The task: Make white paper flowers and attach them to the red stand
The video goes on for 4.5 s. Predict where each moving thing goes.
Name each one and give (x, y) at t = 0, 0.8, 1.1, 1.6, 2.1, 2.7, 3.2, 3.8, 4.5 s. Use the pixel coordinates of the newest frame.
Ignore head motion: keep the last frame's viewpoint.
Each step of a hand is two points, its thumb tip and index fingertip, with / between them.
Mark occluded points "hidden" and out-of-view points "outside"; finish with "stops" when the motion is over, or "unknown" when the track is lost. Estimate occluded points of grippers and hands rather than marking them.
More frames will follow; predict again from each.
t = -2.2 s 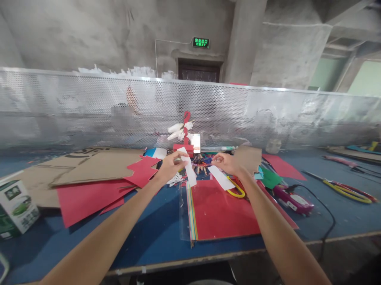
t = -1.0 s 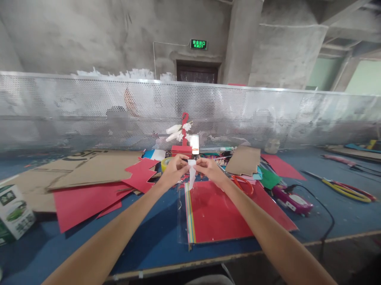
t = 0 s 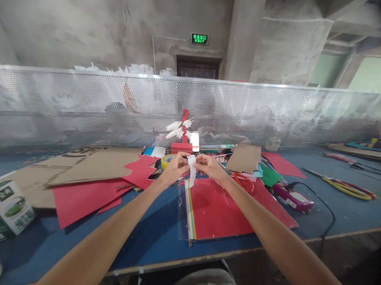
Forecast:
left hand: (191, 168)/(190, 158) (191, 169)/(191, 159) (192, 169)/(191, 159) (190, 166)/(188, 157) (191, 165)/(188, 164) (192, 164)/(190, 167) stops

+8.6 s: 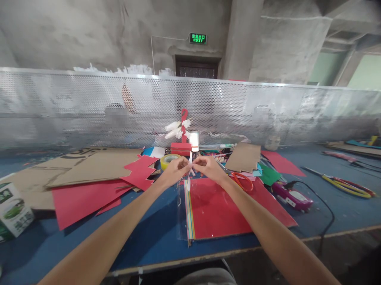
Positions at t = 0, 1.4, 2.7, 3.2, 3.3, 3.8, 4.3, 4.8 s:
white paper strip: (190, 169) (185, 163) (171, 155) (177, 159) (178, 159) (186, 166) (185, 168) (186, 171)
white paper strip: hidden hidden (212, 146) (199, 173) (201, 185) stops
left hand: (193, 166)/(190, 168) (188, 167)/(185, 167) (172, 153)/(170, 153) (181, 157)/(181, 157) (182, 158)/(182, 157) (186, 163)/(185, 163) (185, 168)/(185, 167) (187, 172)/(185, 174)
right hand: (193, 166)/(193, 168) (190, 169)/(192, 168) (215, 148)/(216, 144) (202, 173)/(201, 168) (205, 177)/(203, 171) (190, 168)/(188, 162) (192, 170)/(191, 164) (192, 171)/(190, 166)

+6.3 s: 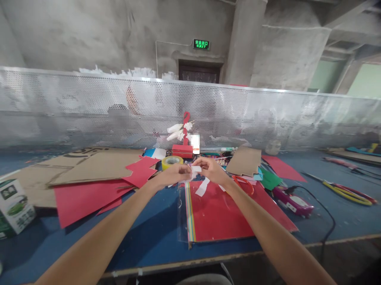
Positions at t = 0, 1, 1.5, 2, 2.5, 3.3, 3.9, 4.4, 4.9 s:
left hand: (193, 177)/(190, 178) (195, 175)/(197, 173) (192, 168)/(191, 167) (193, 166)/(191, 165) (190, 167)/(190, 163) (185, 170)/(189, 168) (192, 172)/(190, 175) stops
right hand: (194, 171)/(194, 168) (195, 169)/(195, 166) (197, 170)/(193, 161) (195, 165)/(193, 161) (193, 172)/(193, 165) (196, 172)/(195, 167) (192, 179)/(188, 171) (192, 173)/(191, 173) (192, 169)/(190, 170)

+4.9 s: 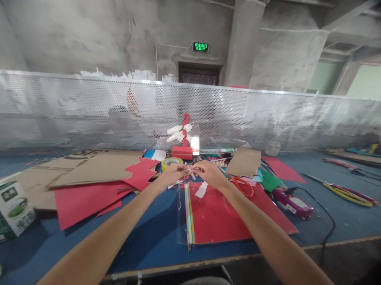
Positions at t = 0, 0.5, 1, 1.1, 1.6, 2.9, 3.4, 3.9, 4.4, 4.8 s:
right hand: (192, 171)/(190, 172) (192, 170)/(192, 172) (192, 170)/(192, 171) (193, 170)/(193, 171) (193, 170)/(193, 171) (191, 172)/(191, 172) (193, 169)/(194, 172) (194, 165)/(197, 178) (193, 167)/(197, 176) (192, 168)/(194, 176)

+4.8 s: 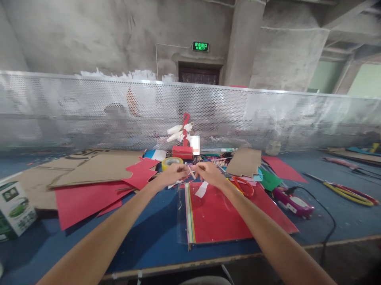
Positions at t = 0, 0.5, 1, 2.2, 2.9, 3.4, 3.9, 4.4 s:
white paper strip: (191, 169) (190, 171) (191, 171) (173, 171) (174, 172) hidden hidden hidden
white paper strip: (202, 189) (202, 189) (202, 189) (202, 189) (203, 187) (200, 186) (191, 173) (189, 168)
left hand: (191, 173)/(189, 176) (190, 175)/(188, 177) (190, 173)/(188, 176) (171, 170)/(172, 171) (173, 173)/(173, 172) (173, 170)/(173, 171) (191, 174)/(194, 165) (184, 163)/(184, 164)
right hand: (192, 168)/(194, 176) (193, 171)/(193, 175) (194, 168)/(195, 170) (196, 166)/(201, 175) (208, 179)/(201, 179) (204, 183)/(203, 185) (193, 173)/(193, 174) (195, 171)/(195, 172)

